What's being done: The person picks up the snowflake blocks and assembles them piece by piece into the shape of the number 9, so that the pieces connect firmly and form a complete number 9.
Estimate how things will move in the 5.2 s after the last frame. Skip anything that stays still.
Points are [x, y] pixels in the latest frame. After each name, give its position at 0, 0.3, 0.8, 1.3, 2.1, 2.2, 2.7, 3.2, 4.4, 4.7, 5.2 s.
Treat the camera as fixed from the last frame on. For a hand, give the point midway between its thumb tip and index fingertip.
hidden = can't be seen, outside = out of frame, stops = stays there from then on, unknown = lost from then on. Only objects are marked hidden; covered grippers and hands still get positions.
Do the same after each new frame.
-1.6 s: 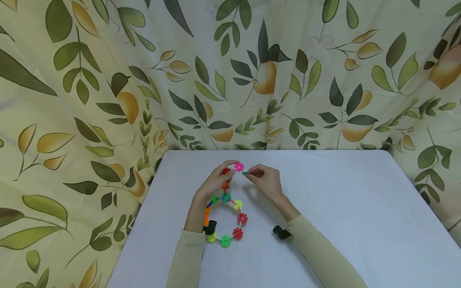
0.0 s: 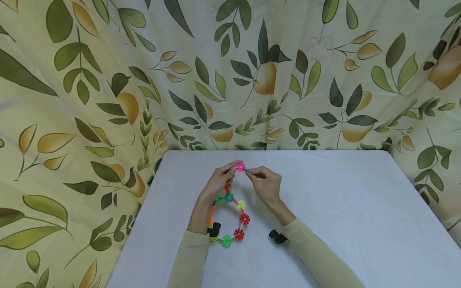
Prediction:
multicolored snowflake block assembly: [229, 208] [230, 208] [230, 209] [230, 210] [230, 210] [230, 210] [234, 209] [239, 204] [242, 189] [247, 186] [253, 180]
green snowflake block: [248, 170] [249, 170] [250, 171] [252, 178] [255, 180] [256, 180] [262, 182] [272, 184] [277, 198] [279, 207] [269, 210]
left hand: [247, 164] [248, 165] [249, 167] [248, 171] [234, 192] [231, 199] [223, 225] [224, 211] [222, 176] [228, 168] [235, 162]
right hand: [255, 172] [257, 172] [257, 170] [257, 171] [260, 174] [261, 174] [267, 174] [279, 176] [287, 185] [289, 189] [289, 195]

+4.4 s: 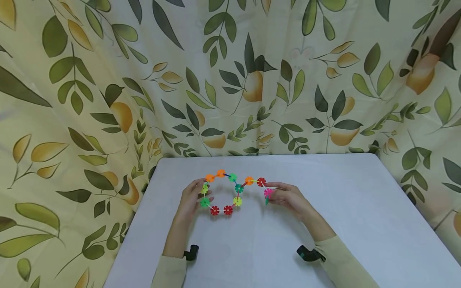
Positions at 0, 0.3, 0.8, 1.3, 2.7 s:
multicolored snowflake block assembly: [233, 193] [238, 190] [244, 184] [249, 180] [255, 178]
green snowflake block: [267, 201] [270, 210] [260, 213] [251, 215] [246, 204]
left hand: [214, 180] [220, 172] [227, 167] [238, 159] [247, 154]
right hand: [277, 188] [279, 192] [279, 198] [273, 198] [274, 192]

